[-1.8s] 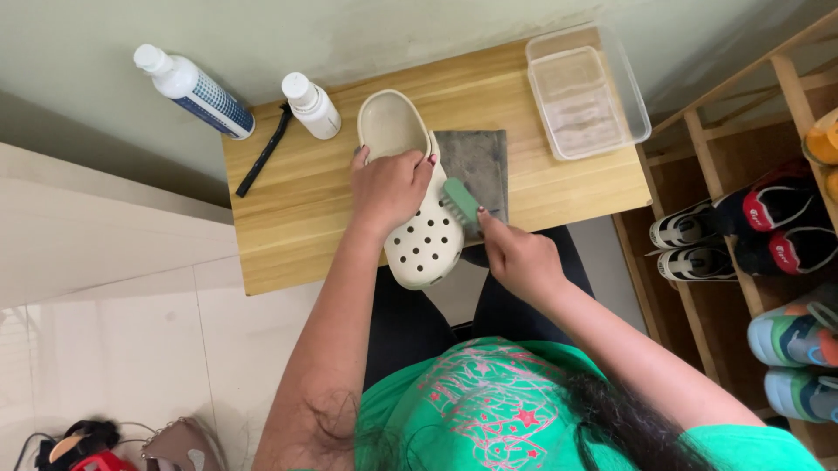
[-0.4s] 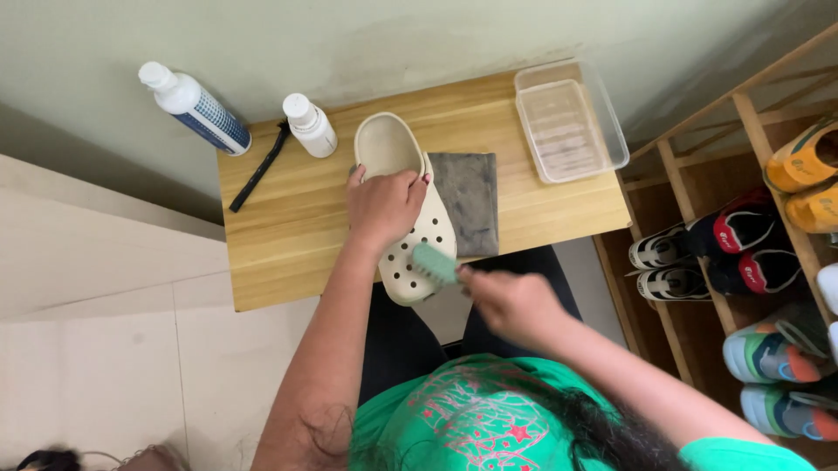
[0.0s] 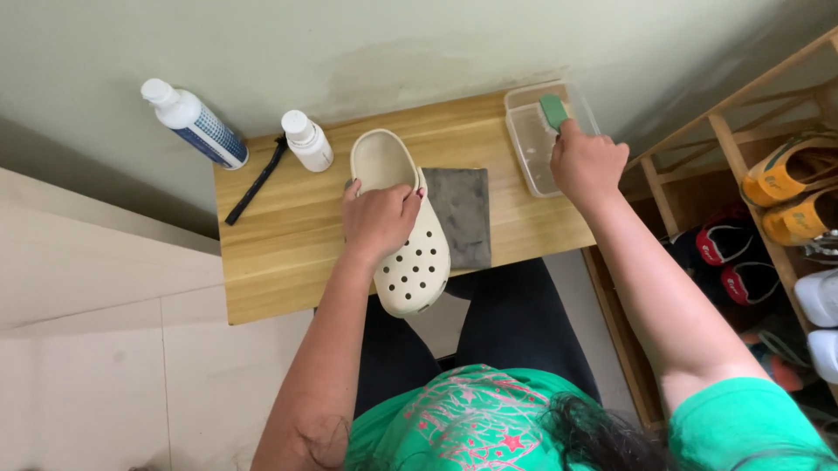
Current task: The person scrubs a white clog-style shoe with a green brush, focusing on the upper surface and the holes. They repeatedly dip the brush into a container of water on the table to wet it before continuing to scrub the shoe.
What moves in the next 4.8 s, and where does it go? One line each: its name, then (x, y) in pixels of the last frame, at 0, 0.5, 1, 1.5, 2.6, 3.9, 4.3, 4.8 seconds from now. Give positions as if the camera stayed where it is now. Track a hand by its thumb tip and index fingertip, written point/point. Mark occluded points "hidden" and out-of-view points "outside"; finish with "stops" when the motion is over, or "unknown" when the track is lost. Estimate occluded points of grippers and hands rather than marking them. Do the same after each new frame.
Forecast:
green scrub brush: (558, 118) (537, 127) (551, 124) (562, 143) (574, 169) (581, 161) (585, 162) (476, 235)
right hand: (562, 143)/(569, 144) (545, 148)/(549, 153) (556, 147)/(559, 153) (569, 171)/(570, 158) (578, 197)/(580, 181) (595, 190)/(613, 175) (599, 189)/(615, 175) (488, 264)/(489, 239)

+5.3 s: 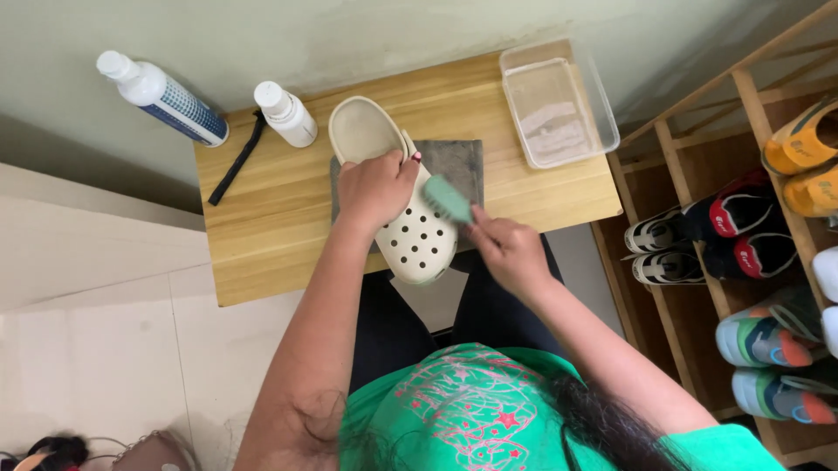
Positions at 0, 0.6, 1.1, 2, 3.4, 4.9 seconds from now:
green scrub brush: (456, 207) (438, 224) (450, 208) (452, 211) (459, 213) (447, 190)
right hand: (469, 232)/(470, 222) (452, 244)/(451, 238) (467, 234)/(467, 230) (468, 233)/(467, 241) (474, 233)/(467, 219) (464, 215)/(450, 205)

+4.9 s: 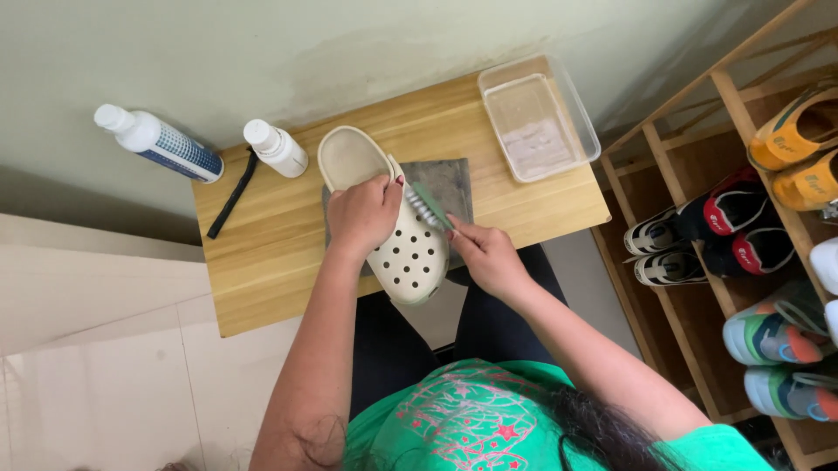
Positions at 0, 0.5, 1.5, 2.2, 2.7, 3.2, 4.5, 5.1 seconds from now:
green scrub brush: (435, 212) (440, 211) (438, 211) (450, 222) (461, 248) (463, 248) (419, 193) (437, 207)
right hand: (452, 235)/(439, 226) (453, 229)/(445, 216) (454, 229)/(444, 217) (463, 240)/(455, 225) (475, 272)/(470, 253) (479, 277)/(467, 254) (437, 214)/(425, 195) (456, 230)/(444, 210)

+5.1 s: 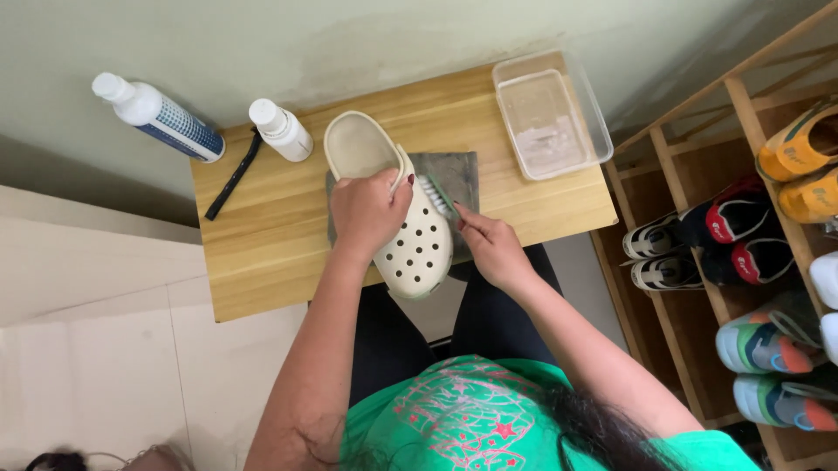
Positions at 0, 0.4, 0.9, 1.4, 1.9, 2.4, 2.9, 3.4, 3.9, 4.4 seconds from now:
white clog shoe: (393, 207) (393, 208) (394, 209) (392, 209) (394, 207) (392, 210) (369, 229) (368, 227) (369, 228) (379, 231)
green scrub brush: (445, 203) (450, 216) (458, 227) (465, 247) (445, 203) (496, 200) (423, 190) (430, 189) (423, 200) (427, 211)
left hand: (407, 185)/(388, 205) (406, 184)/(390, 204) (406, 181)/(393, 205) (408, 181)/(392, 205) (407, 181)/(392, 204) (405, 219)/(392, 187) (392, 223)/(364, 216) (402, 223)/(355, 205) (405, 236)/(346, 211) (423, 255)/(375, 234)
right hand: (464, 227)/(452, 206) (467, 244)/(457, 221) (473, 255)/(464, 229) (478, 279)/(470, 252) (465, 233)/(453, 206) (517, 236)/(506, 208) (450, 231)/(434, 202) (461, 227)/(446, 204) (458, 239)/(436, 219) (452, 252)/(437, 231)

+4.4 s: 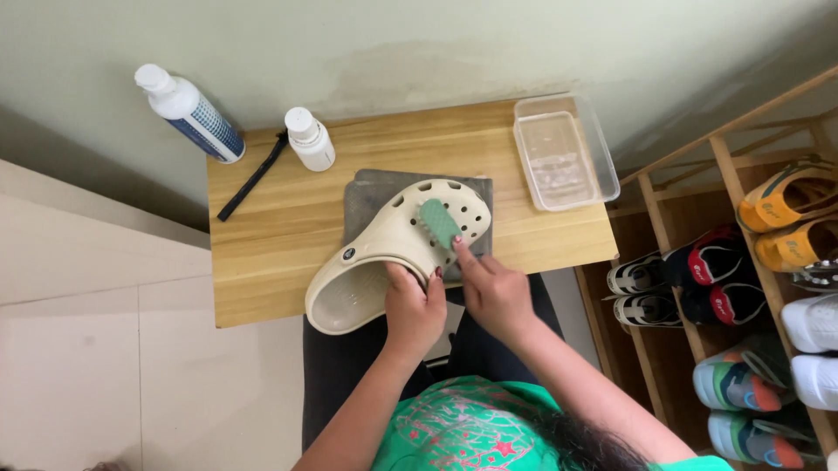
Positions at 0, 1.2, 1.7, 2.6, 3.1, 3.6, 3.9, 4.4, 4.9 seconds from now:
green scrub brush: (445, 229) (482, 205) (485, 203) (465, 215) (466, 212) (453, 216) (470, 207) (461, 217) (486, 210)
left hand: (440, 271)/(391, 248) (444, 285)/(420, 276) (454, 267)/(415, 251) (440, 256)/(424, 228) (437, 252)/(415, 222) (428, 244)/(409, 219) (425, 244)/(407, 221) (426, 240)/(405, 216) (412, 251)/(397, 228)
right hand: (466, 270)/(454, 249) (496, 249)/(488, 244) (501, 243)/(491, 223) (489, 252)/(479, 247) (488, 251)/(478, 240) (480, 254)/(466, 234) (491, 248)/(480, 225) (486, 257)/(475, 245) (501, 238)/(495, 218)

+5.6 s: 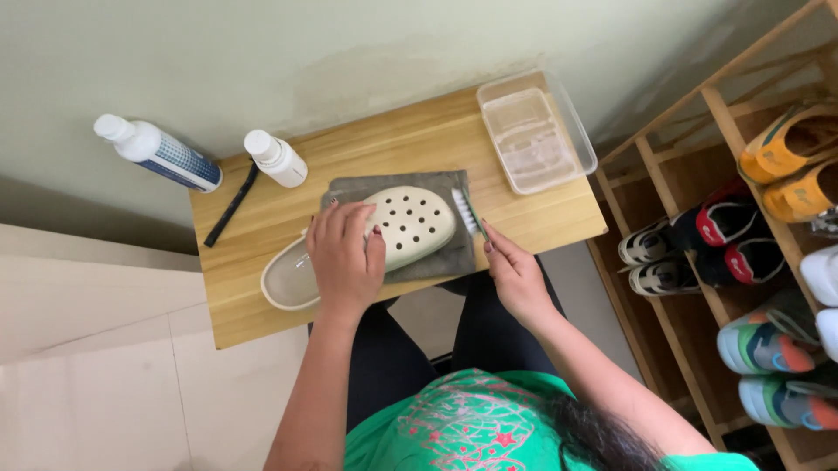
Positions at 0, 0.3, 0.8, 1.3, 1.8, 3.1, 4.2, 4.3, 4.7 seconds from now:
left hand: (375, 231)/(372, 209) (374, 231)/(374, 225) stops

